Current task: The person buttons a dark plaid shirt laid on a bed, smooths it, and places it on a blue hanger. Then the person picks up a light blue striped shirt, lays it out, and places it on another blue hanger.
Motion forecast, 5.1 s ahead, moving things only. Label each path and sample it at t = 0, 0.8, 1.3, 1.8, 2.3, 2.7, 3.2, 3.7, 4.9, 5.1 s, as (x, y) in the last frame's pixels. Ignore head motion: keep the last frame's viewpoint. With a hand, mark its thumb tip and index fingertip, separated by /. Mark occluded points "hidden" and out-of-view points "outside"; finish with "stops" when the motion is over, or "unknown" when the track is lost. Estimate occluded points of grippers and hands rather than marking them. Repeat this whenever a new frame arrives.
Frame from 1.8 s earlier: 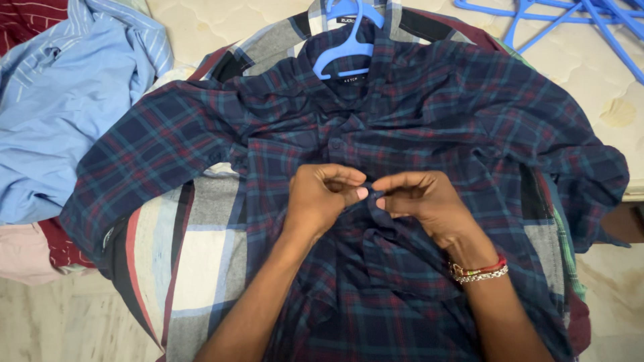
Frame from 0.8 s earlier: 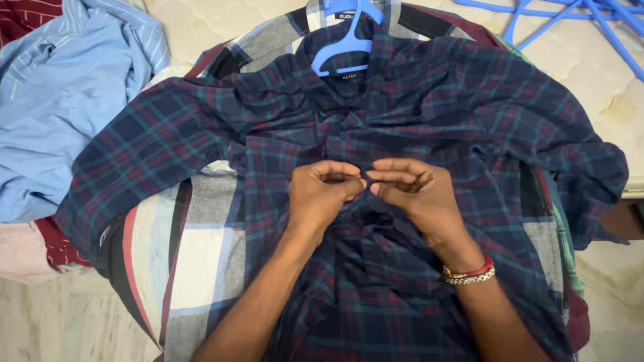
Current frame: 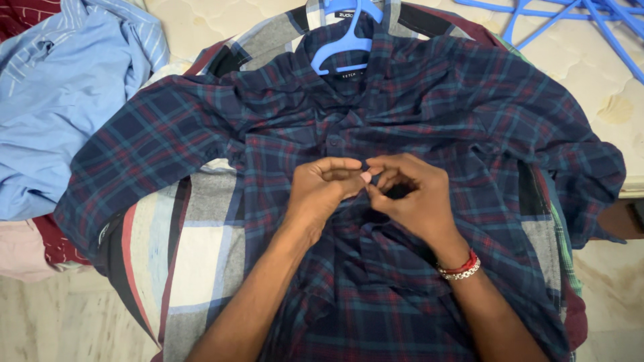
dark navy plaid shirt: (369, 201) (370, 202) (370, 203) (372, 206) (372, 212) stops
left hand: (365, 178)/(359, 167) (360, 179)/(352, 156) (365, 178)/(357, 158) (359, 172)/(350, 157) (298, 276)/(277, 231) (302, 268)/(311, 242) (383, 361)/(386, 350) (378, 275)/(357, 263) (347, 275)/(346, 262) (375, 239)/(367, 228)
right hand: (368, 187)/(370, 161) (370, 188)/(370, 174) (380, 180)/(381, 175) (378, 189)/(377, 178) (395, 298)/(390, 262) (428, 280)/(422, 263) (454, 277)/(450, 268) (370, 291)/(384, 272) (429, 262)/(433, 256) (406, 236)/(399, 238)

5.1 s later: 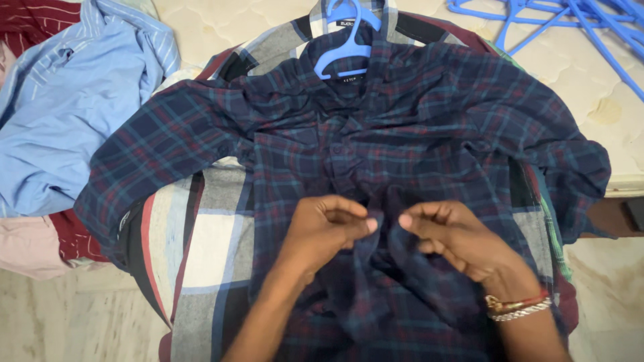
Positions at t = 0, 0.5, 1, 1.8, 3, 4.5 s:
left hand: (375, 224)/(367, 215) (367, 184)/(361, 176) (368, 189)/(363, 179) (373, 190)/(366, 186) (366, 192)/(363, 184) (342, 254)/(330, 213)
right hand: (405, 222)/(398, 224) (388, 185)/(383, 186) (382, 191)/(381, 181) (385, 195)/(391, 182) (374, 203)/(375, 185) (423, 250)/(423, 214)

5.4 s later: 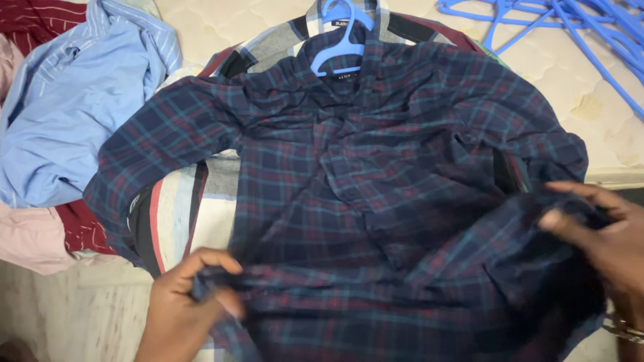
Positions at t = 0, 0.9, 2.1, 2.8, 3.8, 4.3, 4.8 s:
dark navy plaid shirt: (367, 203) (359, 109) (365, 167) (360, 154) (363, 172) (360, 195) (360, 199)
left hand: (241, 295)/(234, 268) (164, 46)/(191, 34) (174, 183)/(184, 156) (242, 203)/(240, 189) (203, 249)/(196, 237) (213, 303)/(197, 303) (201, 285)/(224, 268)
right hand: (546, 221)/(552, 194) (579, 37)/(517, 35) (565, 202)/(543, 185) (521, 183)/(542, 177) (564, 234)/(575, 229) (540, 292)/(514, 260) (516, 259)/(511, 242)

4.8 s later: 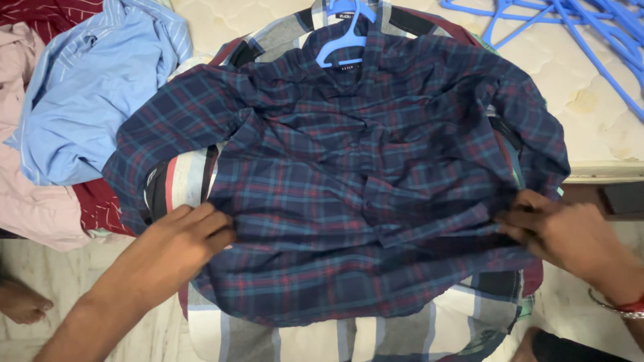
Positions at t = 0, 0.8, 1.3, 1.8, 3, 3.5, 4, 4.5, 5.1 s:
dark navy plaid shirt: (357, 179) (357, 179) (357, 180) (358, 180) (357, 186) (363, 190) (367, 167) (361, 173) (367, 181)
left hand: (209, 257)/(230, 241) (263, 231)/(283, 216) (280, 215)/(292, 209) (325, 231)/(306, 239) (332, 233)/(329, 213) (257, 195)/(224, 182) (189, 136)/(202, 147) (218, 247)/(216, 246) (190, 204)/(204, 210)
right hand: (506, 235)/(501, 220) (484, 191)/(494, 176) (415, 188)/(420, 158) (431, 191)/(422, 171) (410, 319)/(387, 293) (490, 214)/(510, 206) (552, 156)/(571, 142) (519, 230)/(533, 230) (537, 252)/(536, 212)

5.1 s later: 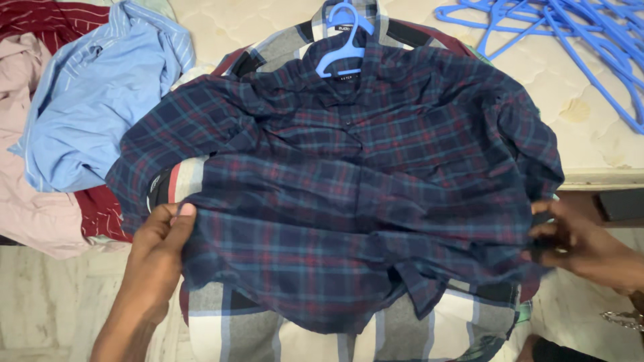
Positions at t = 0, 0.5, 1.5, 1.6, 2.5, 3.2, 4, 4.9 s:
dark navy plaid shirt: (362, 183) (358, 187) (358, 189) (358, 186) (356, 157) (346, 146) (343, 156) (353, 128)
blue plastic hanger: (347, 51) (347, 51) (347, 51) (347, 51) (344, 28) (344, 20) (338, 37) outside
left hand: (189, 206)/(202, 213) (219, 271)/(223, 235) (235, 125)/(203, 106) (239, 113)/(212, 93) (242, 39)/(231, 33) (273, 49)/(259, 26) (298, 96)/(286, 74) (290, 0)/outside
right hand: (529, 252)/(527, 212) (524, 259)/(515, 236) (488, 132)/(513, 126) (493, 121)/(530, 113) (424, 34)/(437, 25) (395, 35)/(416, 17) (351, 29)/outside outside

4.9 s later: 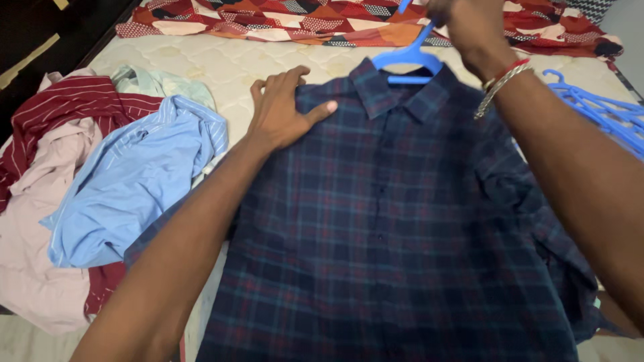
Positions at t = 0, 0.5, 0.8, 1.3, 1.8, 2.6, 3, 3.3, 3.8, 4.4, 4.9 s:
dark navy plaid shirt: (382, 221) (389, 219) (386, 226) (372, 239) (375, 229) (369, 240) (372, 241) (371, 242) (373, 244) (372, 248) (376, 231)
blue plastic hanger: (411, 56) (412, 59) (413, 61) (404, 83) (404, 70) (390, 102) (391, 107) (387, 122) (381, 133) (381, 138) (385, 112)
left hand: (333, 110)/(306, 71) (329, 100)/(311, 95) (355, 101)/(352, 89) (343, 114)/(344, 96) (340, 106)/(334, 92) (333, 146)/(315, 137) (309, 149)/(309, 133) (310, 138)/(302, 137) (318, 177)/(319, 157) (326, 174)/(321, 163) (314, 128)/(293, 114)

